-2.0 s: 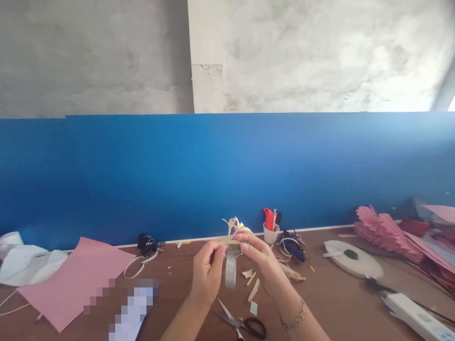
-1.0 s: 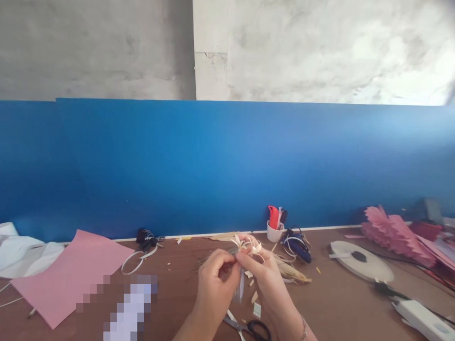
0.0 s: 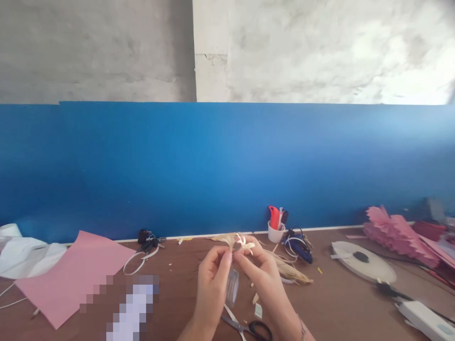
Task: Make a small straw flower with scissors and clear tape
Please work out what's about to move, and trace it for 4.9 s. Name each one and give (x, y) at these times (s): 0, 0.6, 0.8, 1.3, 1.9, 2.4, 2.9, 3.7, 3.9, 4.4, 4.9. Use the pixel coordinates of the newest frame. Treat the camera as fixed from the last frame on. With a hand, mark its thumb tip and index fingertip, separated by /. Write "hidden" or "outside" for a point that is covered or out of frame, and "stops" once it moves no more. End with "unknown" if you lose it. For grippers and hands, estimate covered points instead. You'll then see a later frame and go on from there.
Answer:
small straw flower on a thin stem: (237, 244) (238, 244) (241, 242) (226, 235) (220, 234) (228, 234) (228, 236) (224, 234) (221, 234) (234, 237) (227, 236)
roll of clear tape: (232, 285) (235, 286) (237, 282) (230, 263) (230, 257) (227, 257) (228, 257) (236, 254) (234, 256) stops
left hand: (230, 253)/(235, 256) (232, 254)/(236, 258) (238, 258)/(237, 262) (224, 249)/(223, 255) (210, 244)/(215, 247) (219, 243)/(221, 247) (219, 245)/(220, 252) (226, 250)/(227, 255) (226, 250)/(222, 254) (224, 250)/(227, 257) (223, 246)/(225, 251)
right hand: (235, 253)/(239, 263) (238, 251)/(241, 262) (242, 249)/(245, 260) (223, 266)/(229, 260) (234, 266)/(227, 251) (238, 258)/(232, 257) (236, 257)/(236, 261) (241, 256)/(240, 262) (240, 258)/(239, 263) (239, 258)/(237, 262) (236, 256)/(236, 260)

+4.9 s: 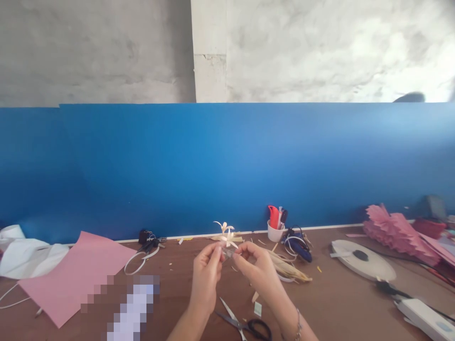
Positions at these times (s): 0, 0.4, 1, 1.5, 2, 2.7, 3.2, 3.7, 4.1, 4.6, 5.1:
small straw flower on a thin stem: (226, 236) (224, 235) (223, 234) (220, 240) (213, 244) (213, 243) (212, 244) (214, 243) (209, 242) (213, 241) (216, 251)
roll of clear tape: (230, 255) (230, 256) (231, 257) (228, 266) (225, 269) (229, 271) (227, 271) (230, 273) (221, 297) stops
black-handled scissors: (242, 326) (242, 326) (242, 326) (242, 332) (239, 323) (228, 321) (226, 322) (224, 312) (237, 307) (229, 325) (229, 325)
left hand: (222, 245)/(224, 250) (224, 246)/(224, 252) (221, 246)/(224, 248) (221, 249)/(222, 255) (217, 253)/(217, 258) (218, 255)/(220, 258) (219, 255)/(221, 259) (221, 255)/(224, 260) (211, 255)/(214, 262) (215, 256)/(221, 259) (217, 263)/(222, 265)
right hand: (235, 255)/(235, 259) (234, 255)/(233, 259) (235, 252)/(234, 237) outside/(247, 334) outside/(240, 318) (229, 329)/(224, 313) (225, 332)/(222, 311) (220, 322)/(222, 304) (243, 316)/(240, 310) (224, 273)/(221, 287) (216, 283)/(221, 293)

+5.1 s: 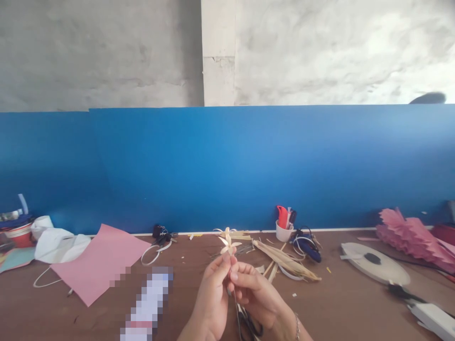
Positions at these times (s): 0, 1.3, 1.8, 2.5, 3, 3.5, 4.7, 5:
small straw flower on a thin stem: (229, 244) (219, 244) (226, 246) (242, 250) (241, 249) (232, 242) (222, 221) (229, 221)
left hand: (231, 255)/(234, 258) (229, 253)/(228, 267) (233, 254)/(232, 266) (246, 265)/(245, 271) (242, 262)/(244, 273) (234, 254)/(236, 256) (232, 237)/(228, 229) (234, 232)/(233, 235)
right hand: (230, 273)/(234, 283) (228, 274)/(223, 274) (228, 274)/(226, 276) (244, 261)/(244, 263) (244, 256)/(246, 265) (234, 263)/(233, 251) (229, 266)/(232, 271) (234, 263)/(234, 262)

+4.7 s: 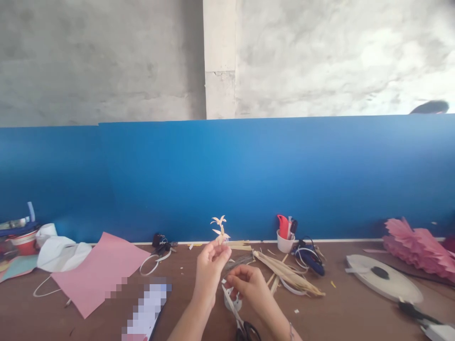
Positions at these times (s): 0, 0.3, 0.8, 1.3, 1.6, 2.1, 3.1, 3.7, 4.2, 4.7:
small straw flower on a thin stem: (220, 230) (227, 230) (242, 242) (244, 244) (254, 249) (245, 244) (251, 247) stops
left hand: (230, 247)/(226, 239) (232, 242)/(232, 245) (249, 257)/(252, 257) (249, 257)/(254, 266) (256, 267)/(258, 284) (248, 257)/(249, 258) (249, 264)/(251, 264) (257, 264)/(253, 254) (256, 258)/(255, 255) (255, 258)/(254, 255)
right hand: (227, 278)/(230, 283) (232, 275)/(232, 274) (249, 254)/(249, 259) (249, 254)/(249, 262) (258, 265)/(257, 268) (251, 254)/(250, 256) (257, 258)/(257, 256) (262, 253)/(259, 256) stops

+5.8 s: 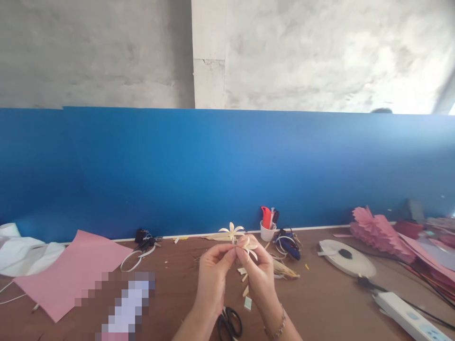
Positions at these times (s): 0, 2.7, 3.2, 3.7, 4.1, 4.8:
black-handled scissors: (225, 314) (225, 314) (225, 314) (225, 314) (222, 310) (237, 282)

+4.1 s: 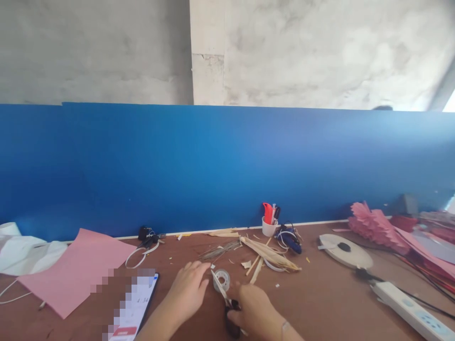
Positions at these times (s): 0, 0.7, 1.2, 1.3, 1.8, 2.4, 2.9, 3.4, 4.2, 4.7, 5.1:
roll of clear tape: (221, 281) (218, 278) (216, 278) stops
black-handled scissors: (228, 303) (241, 277) stops
large forked dried husk: (271, 255) (271, 255) (268, 251) (269, 245) (246, 232) (232, 227) (230, 232) (248, 227) (260, 239) stops
short flat dried husk piece: (224, 234) (224, 234) (224, 234) (224, 234) (224, 234) (224, 234) (224, 234) (224, 234) (222, 231) (222, 239) (225, 259)
left hand: (202, 278)/(211, 264) (218, 280)/(219, 258) (217, 276)/(224, 262) (219, 276)/(226, 263) (220, 250)/(231, 253) (234, 258)/(230, 256) (229, 254)/(230, 251) (214, 246)/(213, 243) (222, 274)/(227, 270) (209, 239)/(209, 234) (221, 249)/(219, 252)
right hand: (238, 312)/(232, 300) (253, 278)/(247, 281) (259, 247)/(255, 247) (258, 239)/(256, 242) (254, 237)/(247, 241) (230, 249)/(229, 251) (231, 251)/(230, 253) (249, 235)/(246, 241) (215, 241)/(213, 241) (230, 226)/(221, 229) (225, 254)/(227, 255)

